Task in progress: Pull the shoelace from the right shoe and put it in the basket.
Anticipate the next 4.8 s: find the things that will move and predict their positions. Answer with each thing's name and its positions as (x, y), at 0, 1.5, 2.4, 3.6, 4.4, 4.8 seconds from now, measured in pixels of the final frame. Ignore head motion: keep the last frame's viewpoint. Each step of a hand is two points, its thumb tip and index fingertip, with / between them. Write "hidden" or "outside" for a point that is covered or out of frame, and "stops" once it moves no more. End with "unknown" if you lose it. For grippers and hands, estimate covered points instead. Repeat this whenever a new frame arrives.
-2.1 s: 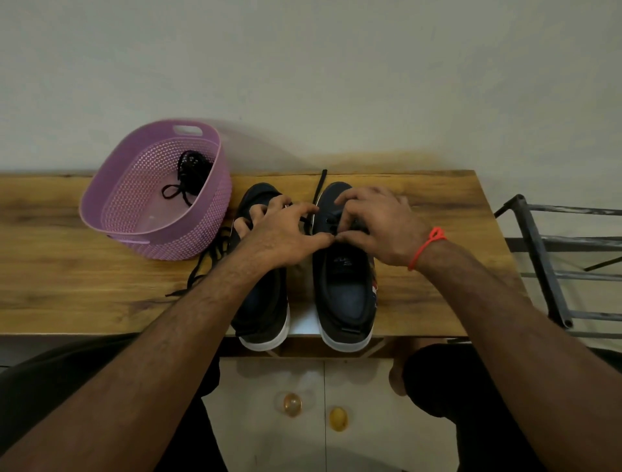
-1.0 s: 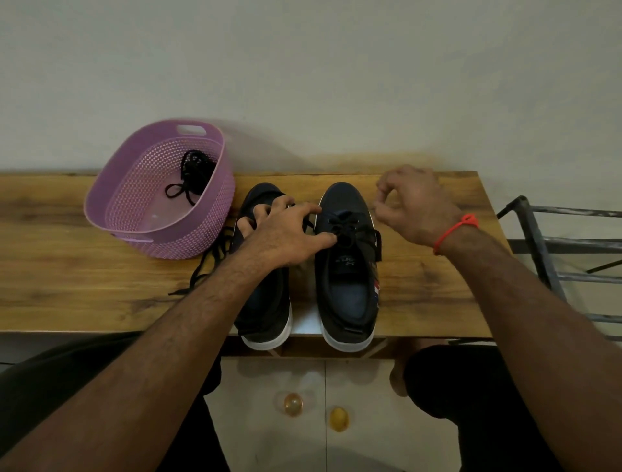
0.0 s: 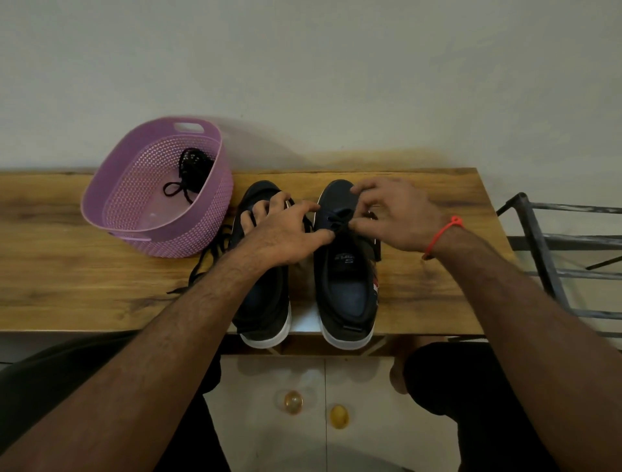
black shoelace: (341, 223) (353, 231) (356, 223) (343, 221) (342, 223) (336, 222)
left hand: (335, 233)/(320, 202) (341, 235)/(351, 224) (342, 234)/(351, 215) (321, 205)/(325, 195) (328, 201)/(325, 183) (316, 189)/(312, 184)
right hand: (350, 224)/(356, 228) (350, 234)/(364, 236) (359, 228)/(374, 229) (356, 226)/(369, 229) stops

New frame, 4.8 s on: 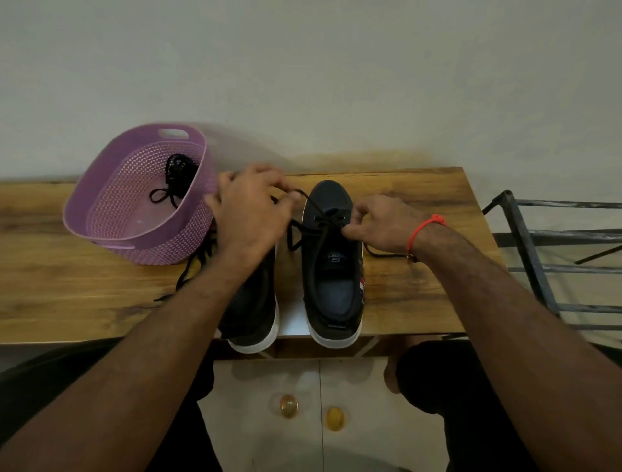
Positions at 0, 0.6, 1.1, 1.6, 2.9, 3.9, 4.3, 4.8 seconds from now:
black shoelace: (320, 223) (336, 225) (338, 223) (310, 221) (329, 217) (330, 218) (312, 215) (316, 216)
left hand: (299, 190)/(295, 186) (329, 222)/(325, 219) (335, 228)/(331, 222) (274, 170)/(267, 168) (313, 234)/(298, 180) stops
right hand: (341, 230)/(351, 230) (341, 235)/(350, 231) (342, 233)/(352, 231) (341, 235)/(351, 233) (358, 207)/(362, 205) (370, 190)/(377, 190) (325, 231)/(329, 226) (327, 230)/(332, 225)

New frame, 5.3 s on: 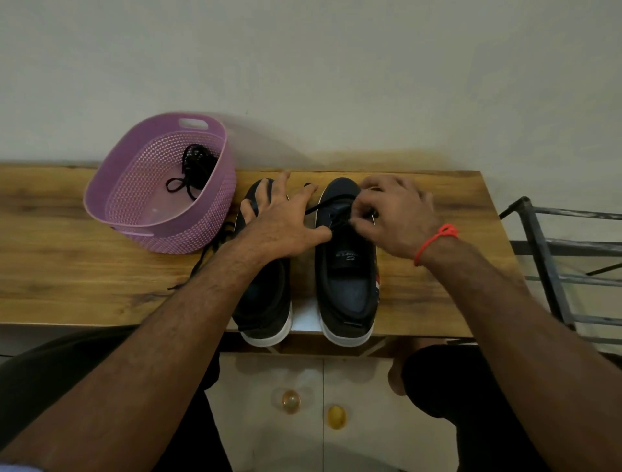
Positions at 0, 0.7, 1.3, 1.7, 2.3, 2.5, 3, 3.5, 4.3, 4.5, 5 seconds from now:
black shoelace: (340, 214) (346, 214) (358, 215) (344, 213) (349, 214) (329, 211) (345, 212) (352, 213) (350, 219) (336, 216) (349, 219)
left hand: (328, 232)/(316, 179) (332, 228)/(327, 178) (353, 229)/(359, 214) (332, 205)/(331, 206) (345, 215)/(343, 211) (303, 178)/(299, 174) (333, 203)/(328, 205) (355, 223)/(344, 217) (351, 227)/(343, 221) (321, 193)/(312, 195) (347, 220)/(340, 217)
right hand: (355, 219)/(358, 218) (365, 229)/(375, 226) (360, 224)/(371, 219) (361, 227)/(370, 220) (357, 227)/(370, 223) (359, 227)/(370, 224) (359, 228)/(370, 224) (359, 226)/(371, 222) (355, 229)/(366, 225) stops

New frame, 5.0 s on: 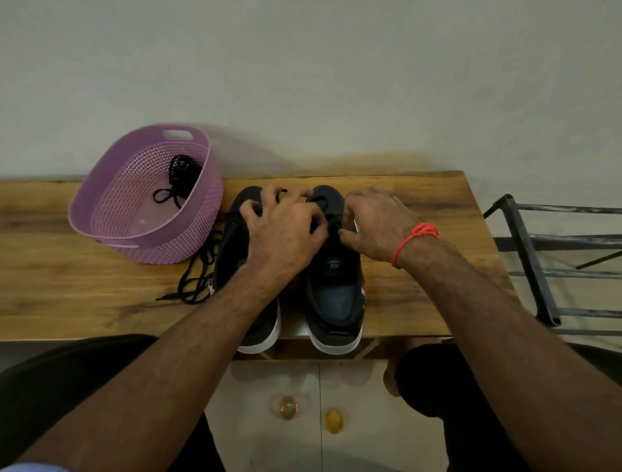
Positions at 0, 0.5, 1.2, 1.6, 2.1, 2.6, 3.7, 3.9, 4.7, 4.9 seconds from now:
black shoelace: (331, 223) (333, 223) (334, 224) (317, 215) (320, 215) (314, 218) (317, 218) (317, 217) (317, 218) (335, 222)
left hand: (328, 224)/(322, 222) (335, 234)/(330, 227) (337, 234)/(332, 227) (299, 186)/(294, 185) (310, 230)/(297, 176) (316, 233)/(306, 188) (318, 233)/(308, 185) (319, 231)/(313, 189) stops
right hand: (338, 233)/(347, 226) (338, 233)/(347, 227) (337, 232)/(346, 226) (339, 233)/(348, 227) (344, 236)/(333, 217) (318, 241)/(319, 224) (321, 240)/(324, 217) (323, 237)/(325, 215) (324, 240)/(327, 230) (352, 201)/(359, 204)

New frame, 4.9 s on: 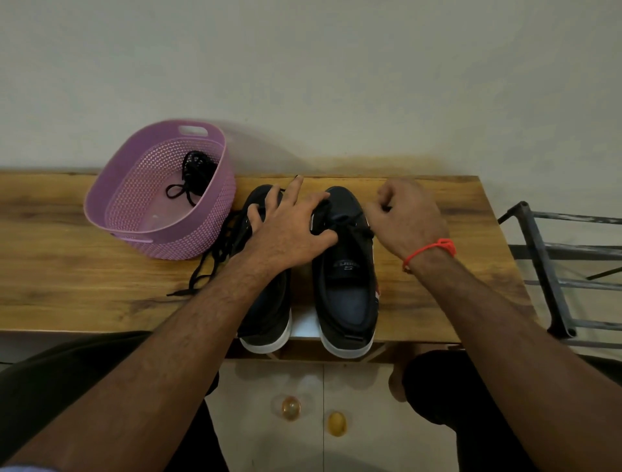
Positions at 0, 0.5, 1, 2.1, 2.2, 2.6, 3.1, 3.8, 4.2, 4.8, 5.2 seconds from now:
black shoelace: (351, 224) (342, 228) (345, 224) (357, 210) (345, 222) (356, 218) (356, 222) (341, 224) (368, 231) (373, 217) (356, 224)
left hand: (333, 233)/(329, 190) (331, 234)/(326, 191) (334, 231)/(328, 189) (336, 232)/(327, 190) (334, 232)/(325, 190) (332, 232)/(324, 190) (334, 231)/(325, 190) (335, 231)/(326, 189) (334, 233)/(325, 191) (315, 245)/(321, 194) (334, 236)/(353, 217)
right hand: (369, 203)/(376, 207) (335, 241)/(341, 227) (351, 220)/(358, 213) (349, 227)/(365, 177) (339, 243)/(351, 183) (379, 191)/(384, 192) (370, 199)/(374, 199) (341, 233)/(344, 228) (380, 197)/(395, 170) (372, 231)/(381, 234) (359, 228)/(369, 235)

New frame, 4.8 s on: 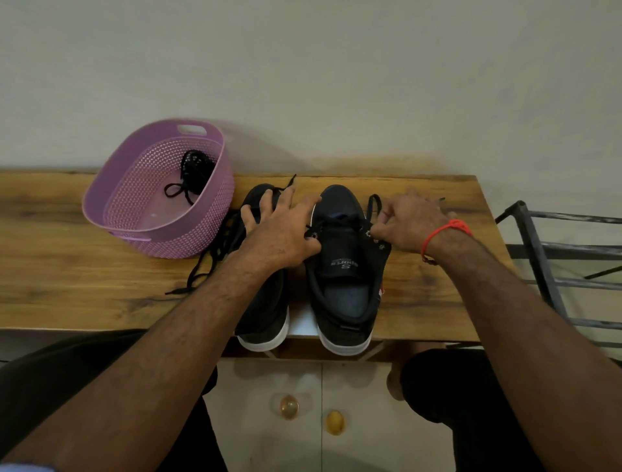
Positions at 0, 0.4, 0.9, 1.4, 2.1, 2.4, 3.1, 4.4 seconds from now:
black sneaker with white sole: (343, 270) (346, 270) (347, 274) (345, 275) (347, 284) stops
black shoelace: (371, 215) (354, 222) (350, 229) (329, 217) (348, 230) (347, 234) (354, 230) (344, 229)
left hand: (313, 244)/(319, 193) (332, 234)/(351, 215) (355, 236)/(354, 221) (309, 190)/(308, 206) (352, 236)/(350, 225) (350, 239)/(350, 231) (349, 223)/(346, 195) (351, 235)/(347, 219)
right hand: (370, 230)/(379, 232) (357, 226)/(367, 233) (351, 234)/(363, 232) (358, 235)/(367, 234) (353, 237)/(372, 233) (347, 246)/(365, 237) (349, 235)/(363, 225) (350, 235)/(366, 227)

